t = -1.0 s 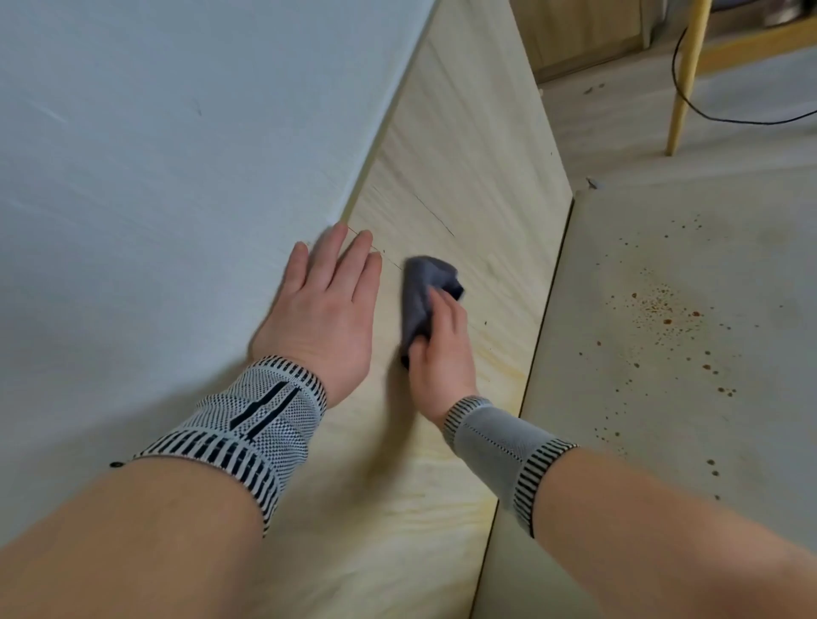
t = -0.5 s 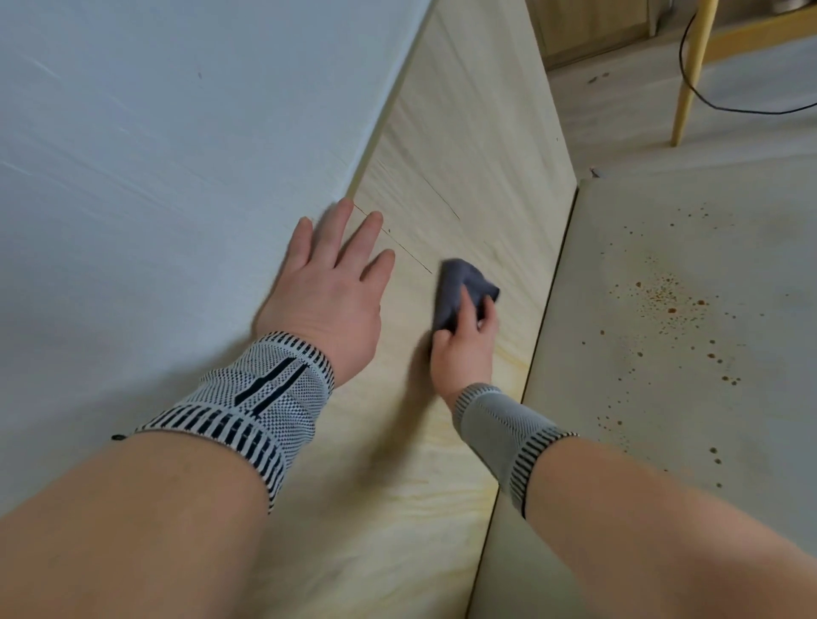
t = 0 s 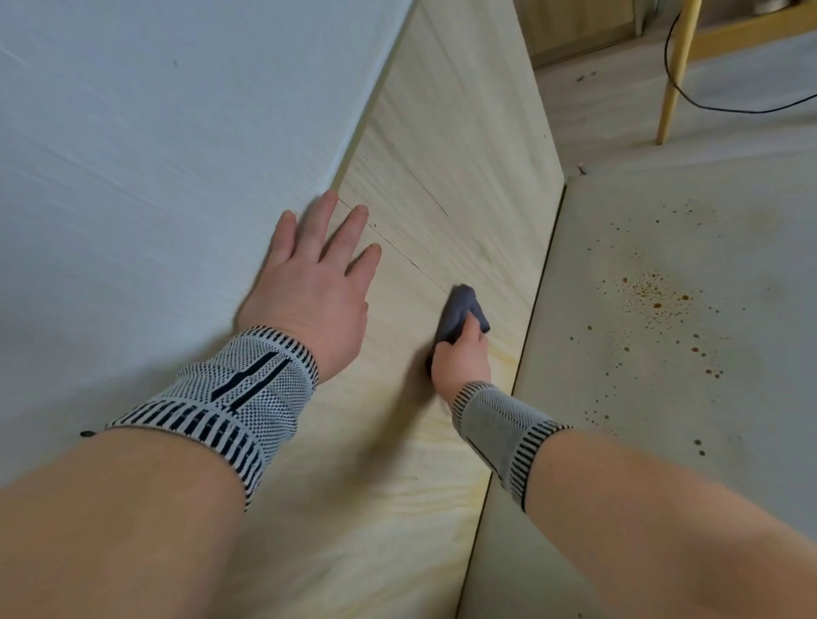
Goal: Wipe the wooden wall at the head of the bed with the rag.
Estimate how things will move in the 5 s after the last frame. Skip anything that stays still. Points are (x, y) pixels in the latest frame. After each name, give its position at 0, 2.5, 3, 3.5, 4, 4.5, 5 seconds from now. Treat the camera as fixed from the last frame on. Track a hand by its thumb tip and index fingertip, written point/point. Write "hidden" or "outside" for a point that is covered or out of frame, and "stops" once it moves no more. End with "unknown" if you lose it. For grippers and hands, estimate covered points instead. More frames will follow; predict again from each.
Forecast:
dark gray rag: (457, 314) (508, 317) (427, 223) (276, 571) outside (467, 404) (399, 442)
left hand: (373, 291)/(379, 225) (489, 316)/(479, 291) (411, 311)/(404, 260) (161, 494)/(219, 498) outside (397, 392)/(427, 403) (386, 456)/(401, 449)
right hand: (449, 347)/(463, 309) (506, 327)/(512, 304) (431, 248)/(436, 193) (339, 603)/(167, 529) outside (464, 391)/(430, 437) (308, 284)/(264, 323)

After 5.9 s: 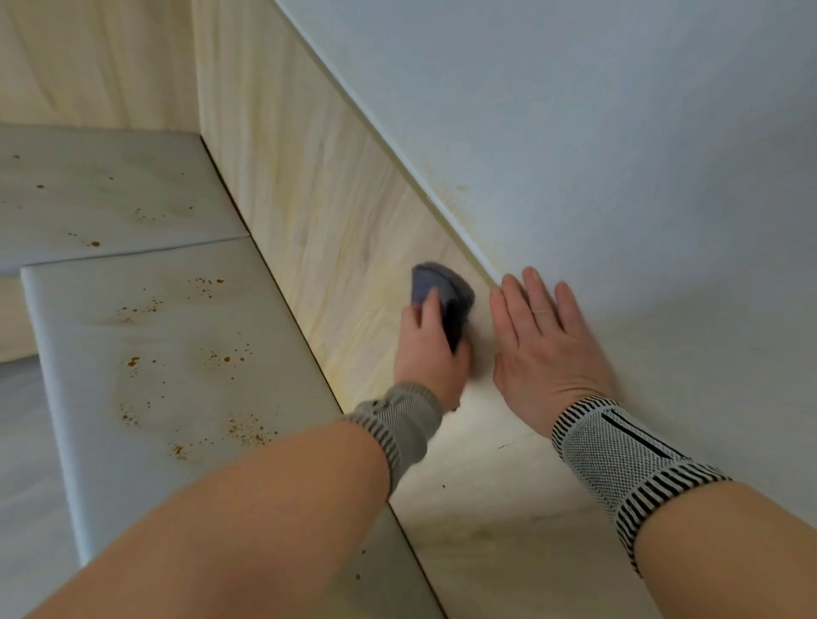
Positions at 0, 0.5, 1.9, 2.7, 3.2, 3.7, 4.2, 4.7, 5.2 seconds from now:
dark gray rag: (442, 296) (448, 273) (439, 271) (445, 341) (448, 381) (464, 368) (423, 348) (403, 334) (411, 300)
left hand: (462, 335)/(435, 287) (448, 312)/(439, 254) (428, 324)/(424, 254) unknown
right hand: (506, 346)/(508, 289) (506, 377)/(510, 294) (499, 379)/(510, 287) unknown

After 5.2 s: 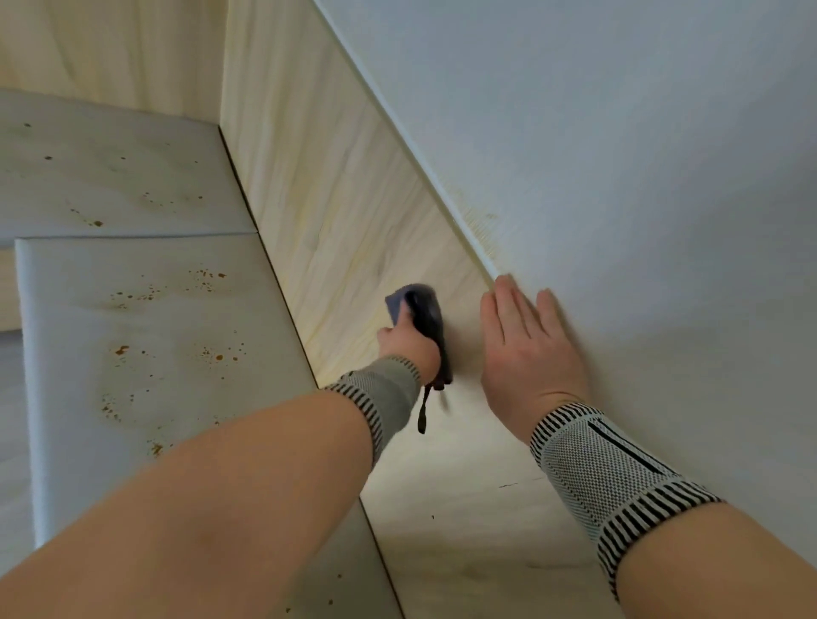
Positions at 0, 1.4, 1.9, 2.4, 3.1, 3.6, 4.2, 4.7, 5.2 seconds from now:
dark gray rag: (421, 322) (448, 301) (434, 301) (416, 371) (399, 427) (383, 437) (363, 456) (334, 402) (345, 431)
left hand: (414, 336)/(402, 301) (407, 286)/(438, 300) (410, 340)/(427, 327) (356, 429)/(366, 390) (357, 406)/(373, 353) (344, 419)/(359, 370) (311, 460)/(319, 415) (302, 457)/(308, 418) (297, 455)/(307, 418)
right hand: (498, 338)/(500, 293) (433, 372)/(441, 342) (421, 365)/(413, 310) (410, 417)/(402, 369) (391, 461)/(384, 427) (376, 466)/(371, 436) (357, 490)/(356, 470) (318, 428)/(324, 419) (332, 460)/(338, 453)

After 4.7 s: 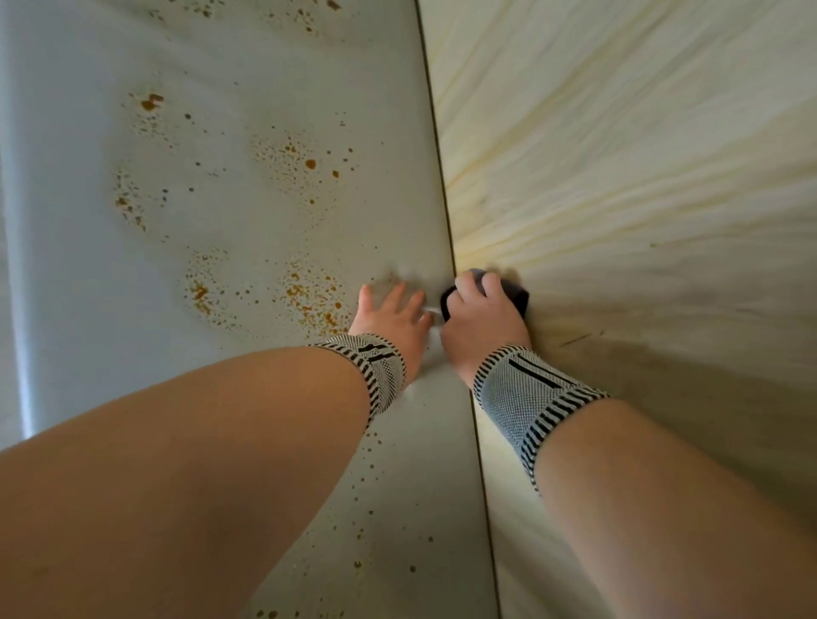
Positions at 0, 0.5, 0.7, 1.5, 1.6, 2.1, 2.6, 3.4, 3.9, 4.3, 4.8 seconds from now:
dark gray rag: (485, 294) (488, 346) (482, 300) (630, 324) (706, 321) hidden hidden hidden hidden hidden hidden
left hand: (410, 360)/(430, 303) (406, 356)/(429, 303) (407, 358)/(429, 303) (529, 354)/(564, 256) (570, 360)/(609, 250) unknown
right hand: (451, 330)/(459, 315) (460, 387)/(468, 372) (449, 341)/(457, 323) (591, 389)/(582, 335) (653, 392)/(640, 313) unknown

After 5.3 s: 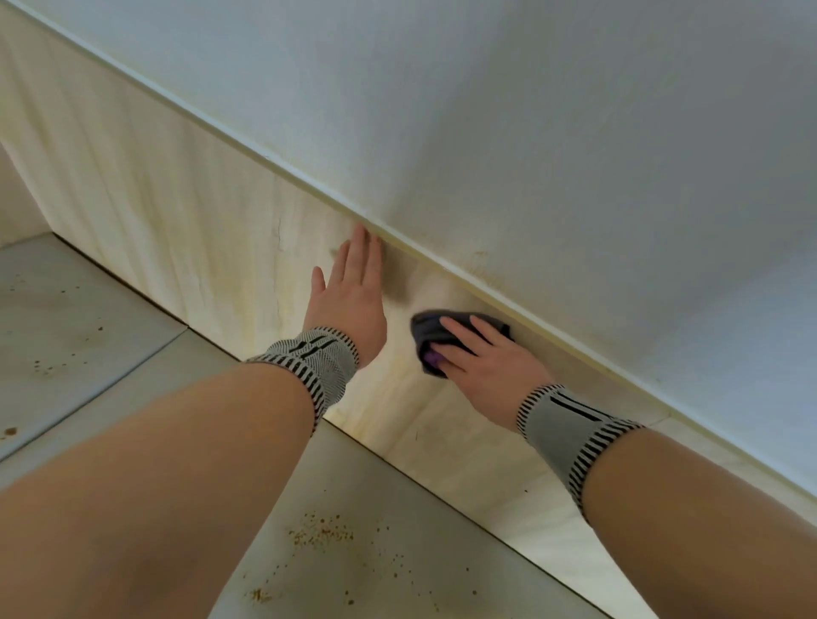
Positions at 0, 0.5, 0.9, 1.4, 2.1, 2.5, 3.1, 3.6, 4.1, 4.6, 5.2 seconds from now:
dark gray rag: (454, 337) (528, 371) (514, 362) (522, 378) (436, 374) (429, 392) (408, 380) (396, 417) (430, 482) (386, 451) (370, 406)
left hand: (363, 306)/(369, 234) (412, 366)/(400, 299) (436, 408)/(436, 336) (428, 445)/(426, 373) (397, 437)/(384, 380) (383, 436)/(376, 375) (369, 462)/(360, 405) (349, 496)/(337, 450) (334, 508)/(326, 460) (338, 501)/(327, 460) (365, 470)/(351, 424)
right hand: (450, 371)/(426, 342) (558, 449)/(523, 399) (524, 410)/(498, 377) (527, 427)/(489, 388) (433, 406)/(407, 380) (425, 426)/(403, 401) (408, 415)/(386, 392) (400, 449)/(389, 434) (440, 511)/(439, 503) (392, 478)/(384, 466) (371, 436)/(357, 418)

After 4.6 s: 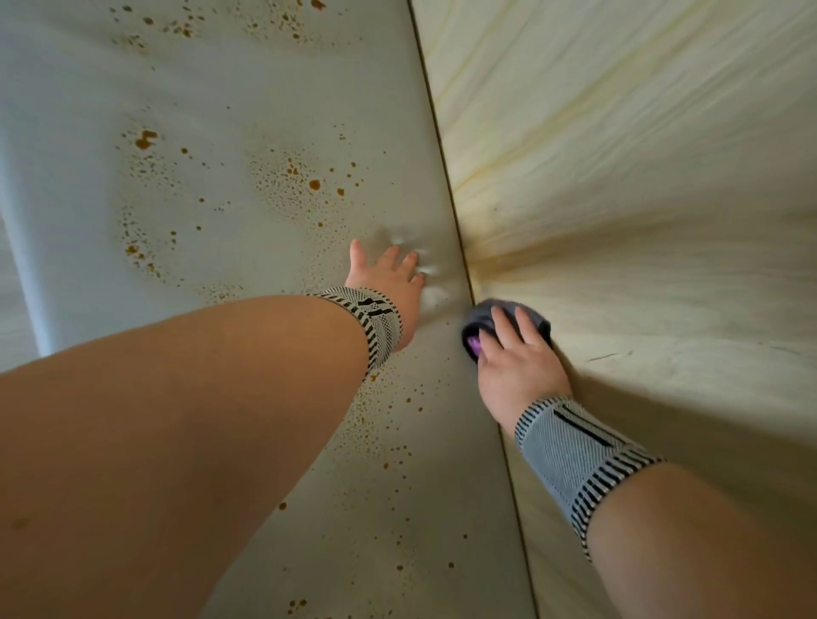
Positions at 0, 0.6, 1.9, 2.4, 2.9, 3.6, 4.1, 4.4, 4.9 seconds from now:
dark gray rag: (503, 327) (579, 239) hidden hidden hidden hidden hidden hidden hidden
left hand: (392, 323)/(418, 265) (466, 323)/(503, 245) unknown
right hand: (483, 366)/(478, 339) (537, 285)/(530, 241) unknown

